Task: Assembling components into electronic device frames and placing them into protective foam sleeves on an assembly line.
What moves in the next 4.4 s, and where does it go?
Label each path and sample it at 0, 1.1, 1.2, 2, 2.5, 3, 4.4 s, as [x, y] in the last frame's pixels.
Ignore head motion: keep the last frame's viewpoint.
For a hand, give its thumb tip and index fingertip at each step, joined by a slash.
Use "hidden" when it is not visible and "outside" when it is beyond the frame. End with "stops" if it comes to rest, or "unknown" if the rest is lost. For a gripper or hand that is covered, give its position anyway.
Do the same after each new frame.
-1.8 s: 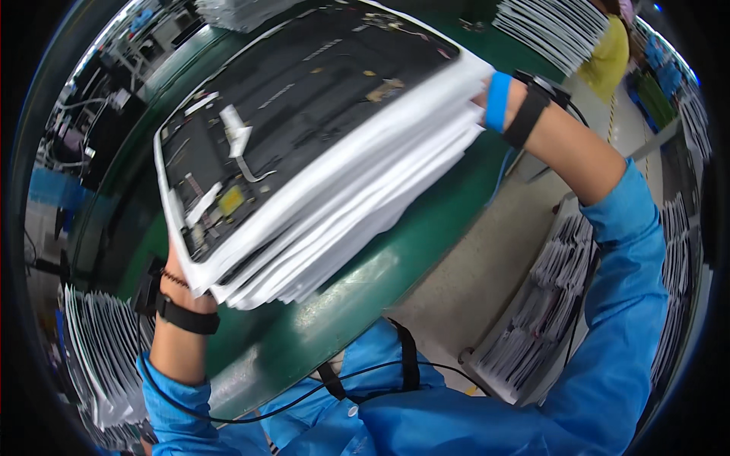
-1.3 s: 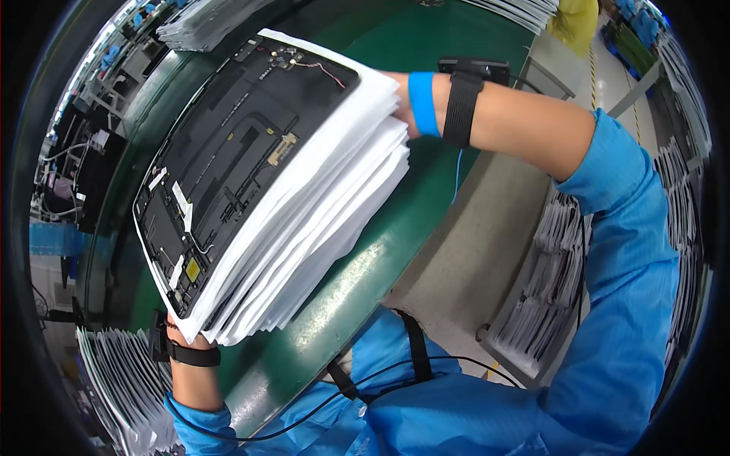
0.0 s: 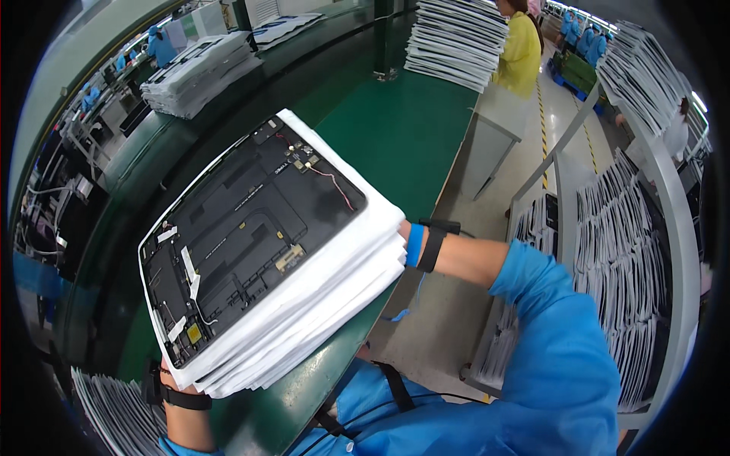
stack of black device frames with foam sheets: [271, 256] [280, 281] [269, 280] [261, 275] [259, 277] [265, 253] [289, 236]
right hand: [354, 183]/[317, 212] [357, 235]/[333, 249] [332, 226]/[305, 237] [323, 196]/[276, 221] [320, 201]/[293, 212] [330, 186]/[329, 187] [437, 26]/[436, 30]

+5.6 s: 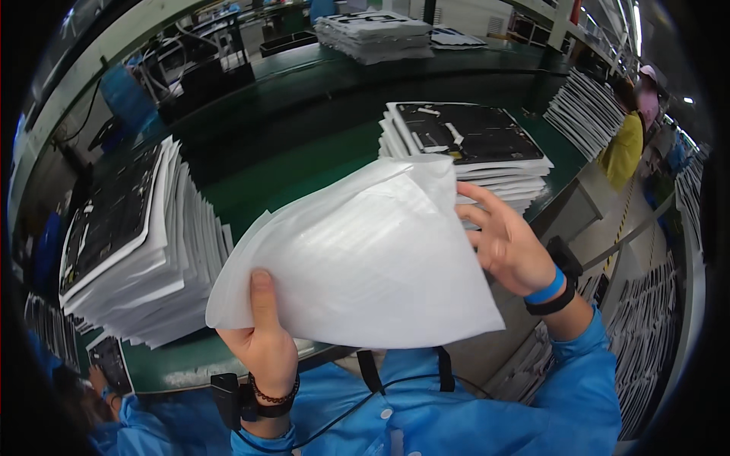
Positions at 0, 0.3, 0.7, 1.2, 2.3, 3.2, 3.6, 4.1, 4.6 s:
white foam sleeve: [359, 256] [319, 274] [364, 168] [323, 249] [335, 303] [323, 261] [323, 284] stops
left hand: [254, 279]/[252, 257] [235, 318]/[212, 290] [260, 327]/[266, 269] [258, 327]/[243, 312] [292, 367]/[263, 332] [279, 334]/[277, 327] [279, 350]/[261, 337] [314, 312]/[289, 278] [320, 303]/[294, 268]
right hand: [489, 236]/[459, 183] [412, 315]/[409, 270] [421, 237]/[406, 230] [428, 236]/[413, 238] [276, 281]/[279, 262] [270, 217]/[267, 174] [375, 317]/[357, 270] [362, 303]/[344, 259] [351, 285]/[341, 244]

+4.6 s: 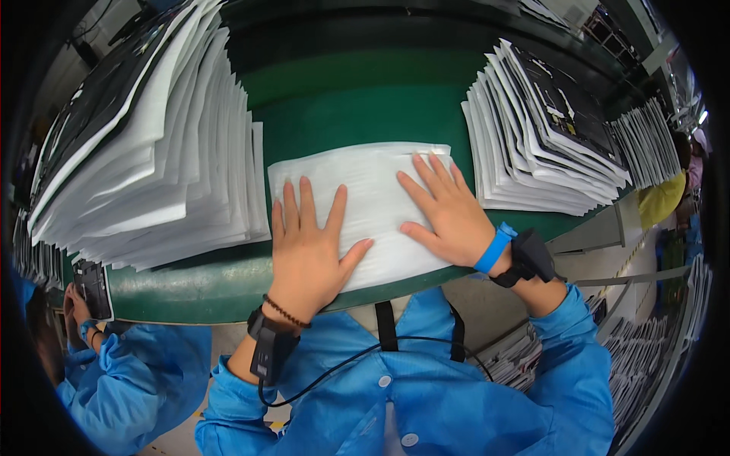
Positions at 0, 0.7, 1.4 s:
left hand: [363, 241]/[343, 190] [438, 140]/[427, 140] [437, 119]/[436, 106]

